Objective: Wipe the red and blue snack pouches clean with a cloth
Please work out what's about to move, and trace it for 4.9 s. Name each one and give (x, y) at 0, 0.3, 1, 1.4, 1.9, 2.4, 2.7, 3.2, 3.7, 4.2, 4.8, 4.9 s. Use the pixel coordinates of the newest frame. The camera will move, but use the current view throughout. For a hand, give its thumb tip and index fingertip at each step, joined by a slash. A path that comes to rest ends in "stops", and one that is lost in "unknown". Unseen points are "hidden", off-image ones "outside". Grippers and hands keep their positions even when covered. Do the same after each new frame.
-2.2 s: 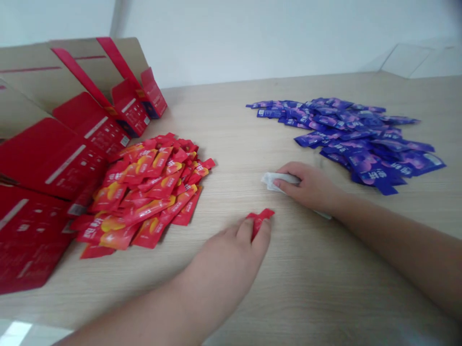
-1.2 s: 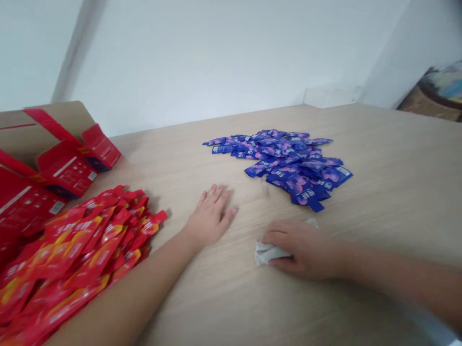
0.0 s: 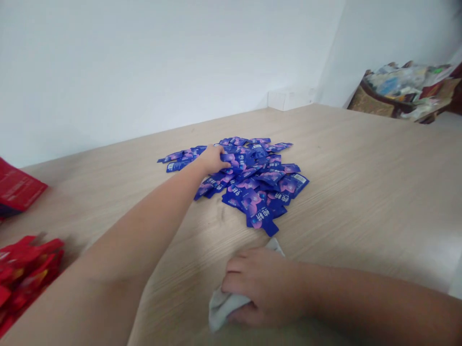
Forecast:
white cloth: (230, 306) (236, 297) (212, 273) (187, 325) (193, 265) (184, 303) (212, 281) (212, 281) (212, 281) (185, 289) (171, 324) (177, 331)
blue snack pouch: (225, 158) (190, 186) (168, 316) (162, 316) (161, 328) (160, 322) (162, 328) (167, 325) (161, 329) (162, 322) (162, 316) (159, 312)
left hand: (228, 161)/(225, 155) (195, 193)/(193, 196) outside/(176, 272) outside/(169, 269) outside/(163, 272) outside/(160, 268) outside/(169, 278) outside/(174, 282) outside/(162, 276) outside/(158, 269) outside/(165, 271) outside/(165, 271)
right hand: (229, 330)/(231, 298) (232, 321)/(226, 298) (192, 305)/(185, 293) outside (170, 287)/(168, 276) (163, 323)/(157, 325) (177, 256)/(177, 232) unknown

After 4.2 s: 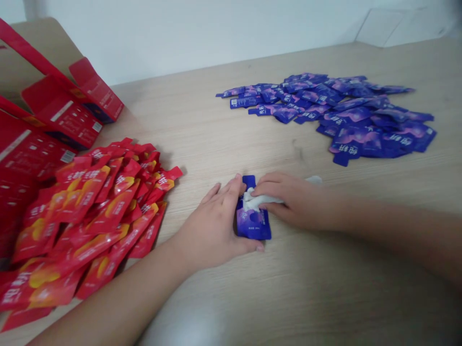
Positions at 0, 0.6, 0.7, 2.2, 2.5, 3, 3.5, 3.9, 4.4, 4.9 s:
white cloth: (263, 201) (260, 218) (261, 225) (262, 186) (263, 197) (260, 215) (265, 190) (261, 225) (267, 176) (261, 204)
blue snack pouch: (253, 214) (250, 211) (247, 208) (257, 195) (252, 205) (253, 220) (252, 214) (250, 207) (253, 210) (254, 215)
left hand: (262, 251)/(248, 176) (259, 238)/(250, 181) (259, 240)/(250, 180) (258, 225)/(247, 181) (270, 230)/(251, 186) (265, 247)/(256, 182) (265, 236)/(251, 179) (261, 234)/(243, 175) (264, 234)/(241, 180) (266, 238)/(241, 180)
right hand: (262, 207)/(251, 203) (259, 223)/(244, 215) (262, 232)/(247, 234) (259, 192)/(252, 192) (259, 202)/(251, 197) (259, 220)/(246, 219) (262, 196)/(251, 190) (261, 224)/(249, 224) (262, 181)/(254, 178) (257, 208)/(249, 208)

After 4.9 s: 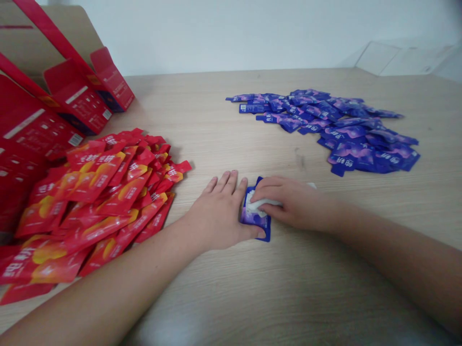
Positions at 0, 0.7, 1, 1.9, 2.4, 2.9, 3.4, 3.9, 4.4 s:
white cloth: (263, 204) (279, 172) (280, 171) (263, 195) (266, 194) (260, 187) (269, 184) (262, 211) (270, 197)
blue snack pouch: (256, 213) (257, 190) (250, 202) (256, 212) (255, 211) (256, 214) (257, 216) (257, 214) (261, 214)
left hand: (266, 235)/(246, 179) (251, 221)/(262, 190) (255, 214)/(248, 198) (267, 238)/(256, 185) (262, 224)/(245, 179) (266, 233)/(246, 180) (265, 248)/(252, 182) (266, 243)/(255, 182) (266, 247)/(253, 184)
right hand: (260, 206)/(252, 206) (276, 172)/(270, 169) (278, 171)/(272, 167) (257, 202)/(251, 200) (265, 198)/(258, 192) (255, 190)/(253, 190) (266, 191)/(262, 186) (260, 216)/(253, 214) (266, 203)/(260, 198)

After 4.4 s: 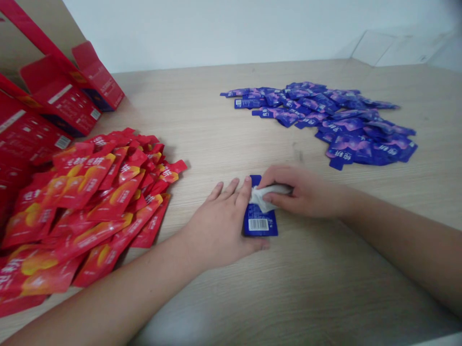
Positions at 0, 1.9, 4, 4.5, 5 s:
white cloth: (269, 194) (298, 175) stops
blue snack pouch: (260, 211) hidden (367, 200) stops
blue snack pouch: hidden hidden hidden (284, 100) (291, 85)
right hand: (265, 200)/(258, 195) (286, 208)/(271, 202) (274, 108)/(274, 102) (275, 97)/(286, 88) (295, 72)/(296, 78)

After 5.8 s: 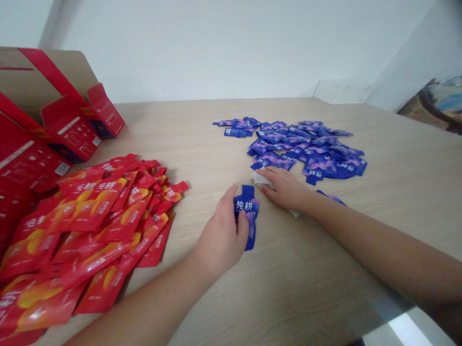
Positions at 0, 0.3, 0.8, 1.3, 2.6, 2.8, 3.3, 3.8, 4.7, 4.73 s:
white cloth: (266, 181) (270, 180) (257, 233) (258, 206) (259, 235) (255, 227) (260, 194) (255, 223) (273, 177) (273, 176)
blue snack pouch: (246, 215) (252, 229) (246, 220) (247, 222) (249, 215) (248, 217) (252, 218) (248, 214) (253, 202) (255, 204)
left hand: (242, 212)/(236, 186) (263, 242)/(257, 200) (258, 248)/(248, 189) (259, 243)/(247, 188) (257, 247)/(250, 199) (257, 248)/(250, 198) (257, 246)/(247, 195) (258, 243)/(248, 195) (247, 226)/(257, 207) (248, 227)/(256, 211)
right hand: (261, 185)/(255, 172) (268, 185)/(259, 172) (254, 245)/(241, 240) (252, 211)/(244, 210) (260, 244)/(251, 243) (255, 230)/(244, 229) (257, 198)/(253, 195) (253, 228)/(247, 230) (268, 178)/(268, 173) (269, 178)/(269, 172)

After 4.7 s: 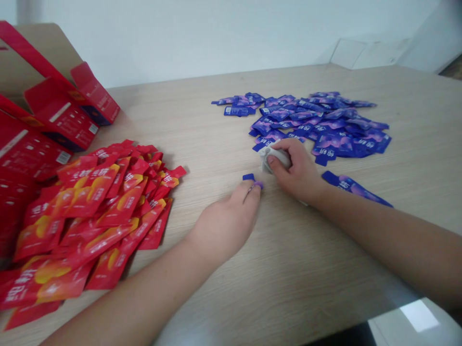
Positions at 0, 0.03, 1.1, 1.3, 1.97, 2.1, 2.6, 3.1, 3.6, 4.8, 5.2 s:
white cloth: (275, 158) (276, 156) (271, 163) (269, 168) (265, 173) (265, 173) (262, 175) (259, 173) (264, 198) (265, 181) (266, 198)
blue snack pouch: (253, 185) (255, 187) (259, 208) (259, 204) (258, 204) (258, 204) (258, 205) (259, 203) (260, 204) (260, 208) (264, 210)
left hand: (247, 210)/(258, 190) (248, 211)/(257, 194) (268, 237)/(265, 194) (267, 230)/(258, 187) (268, 231)/(259, 189) (268, 231)/(259, 189) (270, 231)/(257, 185) (271, 225)/(255, 176) (267, 229)/(255, 173) (266, 223)/(253, 182) (266, 238)/(257, 186)
right hand: (269, 159)/(270, 153) (271, 158)/(272, 152) (268, 163)/(268, 156) (266, 167)/(265, 161) (264, 174)/(261, 168) (263, 175)/(261, 168) (261, 177)/(257, 172) (258, 173)/(256, 170) (259, 204)/(256, 205) (262, 185)/(260, 185) (264, 204)/(258, 200)

